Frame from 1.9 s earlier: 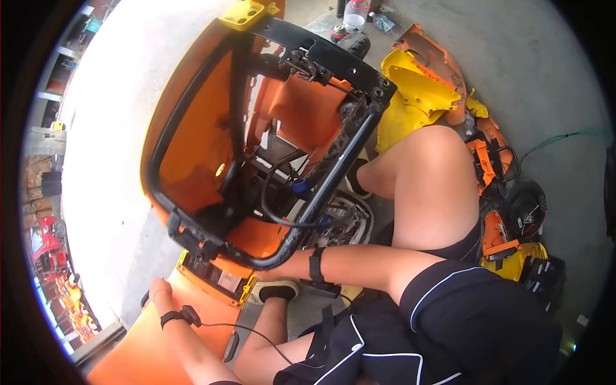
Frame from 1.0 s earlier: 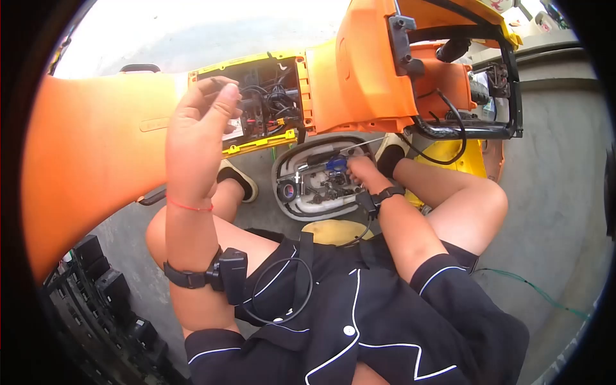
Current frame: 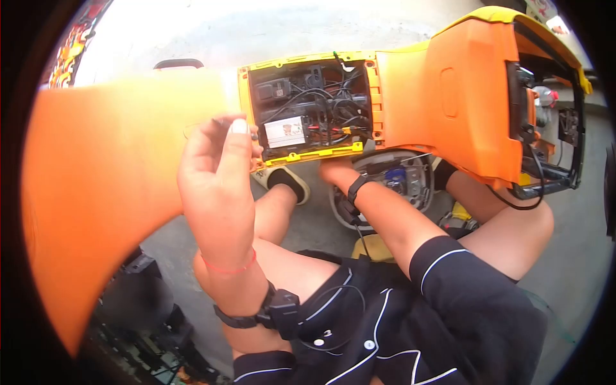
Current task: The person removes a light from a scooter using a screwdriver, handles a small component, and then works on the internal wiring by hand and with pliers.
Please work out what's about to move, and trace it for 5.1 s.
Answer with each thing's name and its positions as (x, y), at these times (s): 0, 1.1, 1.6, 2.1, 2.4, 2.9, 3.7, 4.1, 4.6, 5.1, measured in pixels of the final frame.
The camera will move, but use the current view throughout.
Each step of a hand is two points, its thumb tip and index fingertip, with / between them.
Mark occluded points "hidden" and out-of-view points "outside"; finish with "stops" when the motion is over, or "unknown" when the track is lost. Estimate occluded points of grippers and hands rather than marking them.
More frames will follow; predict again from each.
green and yellow pliers: hidden hidden (308, 183) (366, 143) (369, 141) (389, 152) (359, 153) (350, 157) (331, 132) (266, 59)
small metal screwdriver bit: (248, 129) (215, 130) (192, 127) (320, 132) (320, 124) (320, 106) (290, 113) (279, 119) (260, 107) (236, 60)
left hand: (237, 126)/(245, 119) (225, 127)/(229, 122) (206, 123)/(210, 123) (304, 118)/(315, 119) (342, 124)/(353, 120) (318, 111)/(333, 108) (259, 118)/(271, 114) (249, 128)/(262, 125) (229, 118)/(254, 112) (316, 119)/(314, 104)
right hand: (320, 160)/(321, 145) (307, 153)/(304, 139) (312, 194)/(316, 181) (382, 194)/(387, 179) (379, 183)/(393, 164) (397, 193)/(368, 157) (384, 198)/(371, 138) (376, 189)/(366, 141) (349, 165)/(343, 120) (290, 73)/(287, 52)

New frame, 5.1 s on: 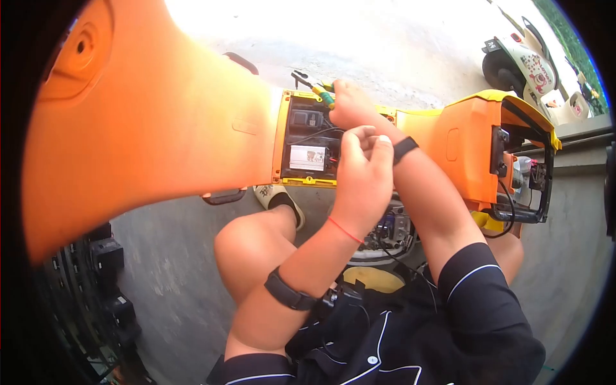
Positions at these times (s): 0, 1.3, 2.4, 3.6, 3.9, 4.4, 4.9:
green and yellow pliers: (320, 90) (308, 93) (302, 101) (306, 91) (297, 101) (308, 78) (302, 99)
small metal screwdriver bit: (296, 82) (286, 88) stops
left hand: (381, 137)/(375, 129) (392, 138)/(381, 126) (394, 142)/(384, 126) (385, 127)/(373, 107) (389, 128)/(378, 104) (390, 123)/(378, 96) (385, 124)/(377, 99)
right hand: (335, 108)/(337, 91) (325, 103)/(322, 89) (314, 116)/(318, 99) (325, 100)/(320, 87) (307, 120)/(316, 107) (333, 76)/(315, 68) (314, 112)/(318, 97)

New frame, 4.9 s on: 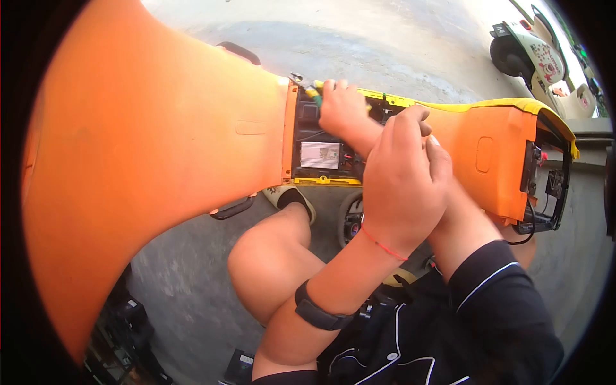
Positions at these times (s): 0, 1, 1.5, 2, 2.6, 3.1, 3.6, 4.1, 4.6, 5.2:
green and yellow pliers: (313, 91) (313, 82) (308, 86) (315, 68) (308, 90) (321, 72) (314, 80) (304, 92) (327, 109) (310, 180)
small metal screwdriver bit: (294, 82) (289, 81) (290, 80) (290, 80) (292, 81) (293, 80) (289, 80) (292, 78) (300, 88) (281, 177)
left hand: (430, 143)/(423, 113) (428, 135)/(424, 111) (430, 132)/(424, 108) (423, 131)/(416, 108) (419, 134)/(415, 119) (427, 129)/(421, 112) (423, 132)/(418, 115) (426, 131)/(423, 116) (432, 131)/(426, 118) (431, 150)/(422, 146)
right hand: (327, 106)/(331, 89) (335, 91)/(329, 77) (326, 101)/(326, 85) (342, 68)/(328, 59) (318, 111)/(327, 97) (346, 75)/(333, 63) (337, 89)/(331, 75) (315, 114)/(324, 101) (344, 132)/(345, 117) (333, 188)/(324, 171)

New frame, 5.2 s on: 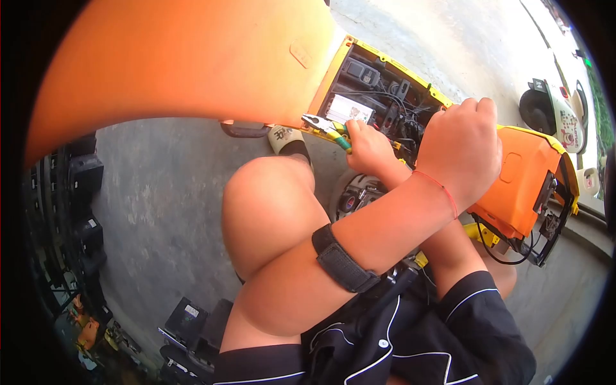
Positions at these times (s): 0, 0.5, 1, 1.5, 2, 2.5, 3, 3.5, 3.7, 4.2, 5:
green and yellow pliers: (334, 133) (332, 130) (334, 118) (332, 113) (332, 116) (330, 109) (332, 128) (333, 128) (331, 116) (329, 135) (332, 106)
left hand: (490, 135)/(483, 128) (486, 134)/(480, 128) (485, 132)/(478, 128) (481, 130)/(473, 126) (478, 144)/(472, 137) (480, 136)/(472, 129) (478, 144)/(471, 138) (482, 150)/(476, 143) (478, 139)/(470, 132) (473, 137)/(469, 130) (469, 130)/(463, 124)
right hand: (353, 149)/(352, 129) (354, 144)/(350, 125) (357, 116)/(345, 106) (352, 105)/(338, 99) (355, 111)/(342, 103) (346, 95)/(332, 91) (355, 131)/(350, 120) (357, 136)/(351, 123) (358, 112)/(344, 102) (351, 147)/(351, 136) (358, 97)/(335, 90)

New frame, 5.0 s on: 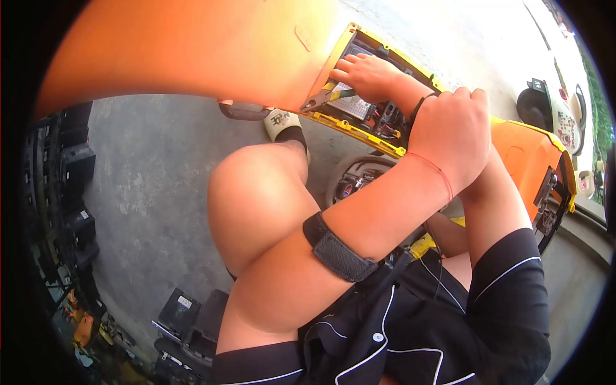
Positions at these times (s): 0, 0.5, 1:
green and yellow pliers: (333, 91) (330, 118) (333, 114)
left hand: (478, 120)/(471, 113) (481, 132)/(478, 126) (493, 136)/(486, 127)
right hand: (360, 83)/(337, 75) (352, 132)/(350, 116) (358, 125)/(352, 110)

